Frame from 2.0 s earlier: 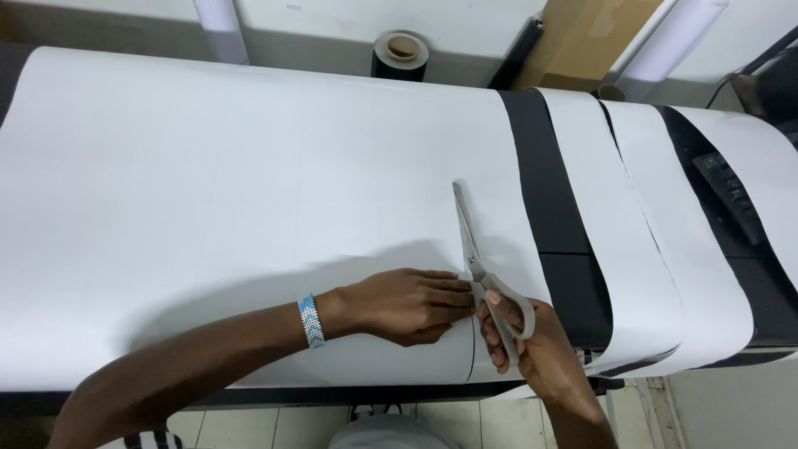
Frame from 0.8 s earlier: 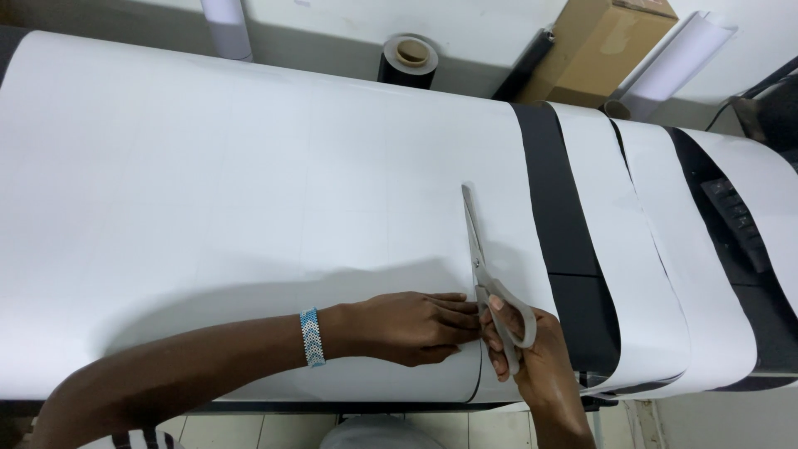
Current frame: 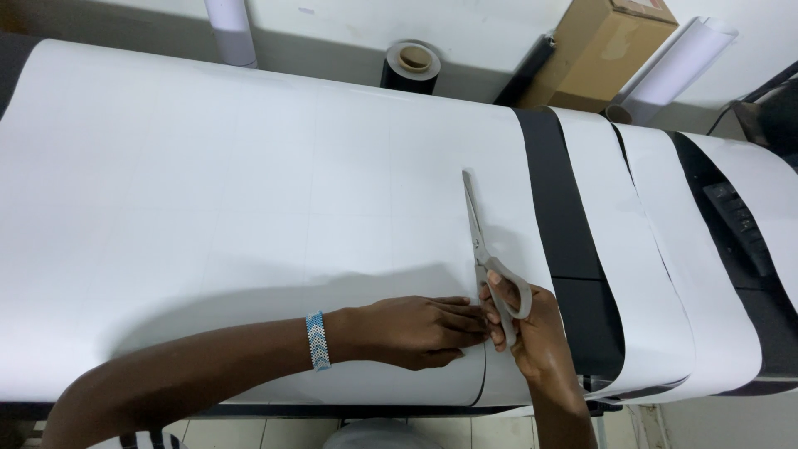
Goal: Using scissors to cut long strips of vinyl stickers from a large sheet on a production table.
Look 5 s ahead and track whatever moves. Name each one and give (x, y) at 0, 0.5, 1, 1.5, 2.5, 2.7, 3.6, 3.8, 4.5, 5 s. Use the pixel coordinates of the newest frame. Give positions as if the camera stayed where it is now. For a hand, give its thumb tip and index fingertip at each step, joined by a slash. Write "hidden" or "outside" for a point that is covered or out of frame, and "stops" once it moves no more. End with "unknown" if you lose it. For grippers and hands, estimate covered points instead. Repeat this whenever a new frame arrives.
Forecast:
grey-handled scissors: (483, 256) (479, 243) (476, 227) (473, 209) (470, 181) (469, 173) (476, 204) (481, 229) (488, 273) (491, 265)
large white vinyl sheet: (272, 222) (272, 222) (272, 222) (272, 222) (272, 222) (272, 222) (271, 232) (271, 239) (269, 256) (268, 245)
left hand: (462, 355)/(491, 339) (463, 357)/(487, 340) (461, 358)/(488, 339) (463, 358)/(488, 339) (464, 357)/(490, 339) (464, 358)/(490, 340) (444, 300)/(448, 237) (447, 356)/(456, 282) (462, 361)/(473, 346) (459, 331)/(480, 324)
right hand: (492, 272)/(483, 300) (488, 255)/(480, 282) (485, 238)/(477, 265) (481, 217)/(475, 245) (475, 185)/(475, 209) (474, 176)/(472, 203) (475, 214)/(468, 236) (479, 239)/(472, 261) (490, 289)/(481, 312) (508, 282)/(492, 307)

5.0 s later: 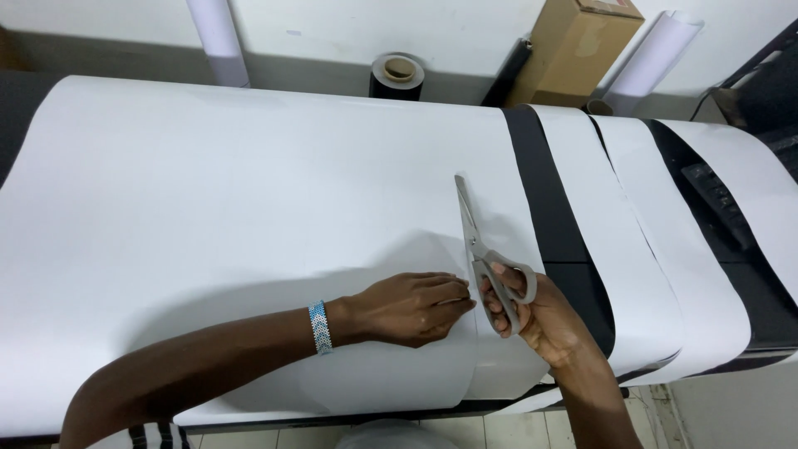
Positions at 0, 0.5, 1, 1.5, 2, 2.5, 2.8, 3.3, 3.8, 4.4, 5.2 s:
grey-handled scissors: (479, 252) (477, 254) (475, 247) (473, 236) (470, 223) (466, 212) (466, 207) (463, 195) (462, 183) (459, 171) (457, 156)
left hand: (453, 314)/(472, 306) (456, 333)/(477, 286) stops
right hand: (495, 266)/(484, 291) (489, 264)/(478, 295) (488, 259)/(477, 289) (485, 246)/(473, 275) (483, 233)/(474, 260) (477, 218)/(469, 247) (476, 211)/(468, 240) (472, 199)/(466, 227) (469, 184)/(466, 212) (464, 169)/(463, 195) (461, 155)/(461, 178)

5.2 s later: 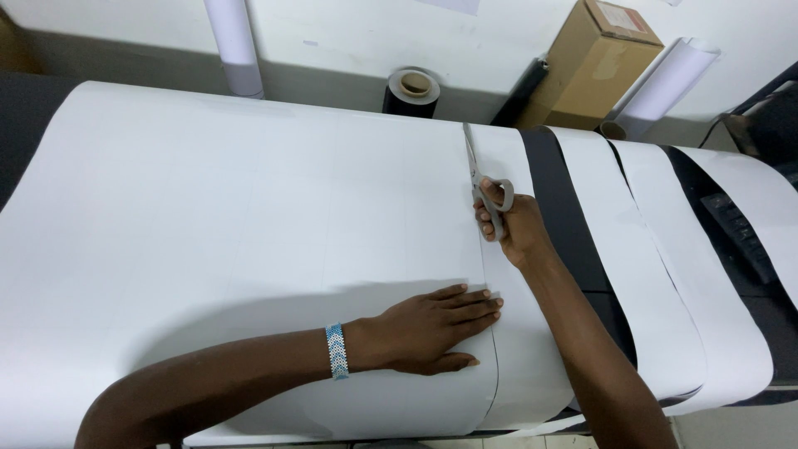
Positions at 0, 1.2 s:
grey-handled scissors: (478, 180) (483, 242)
left hand: (476, 363)/(498, 314) (472, 356)/(498, 350)
right hand: (482, 179)/(480, 201) (483, 249)/(476, 275)

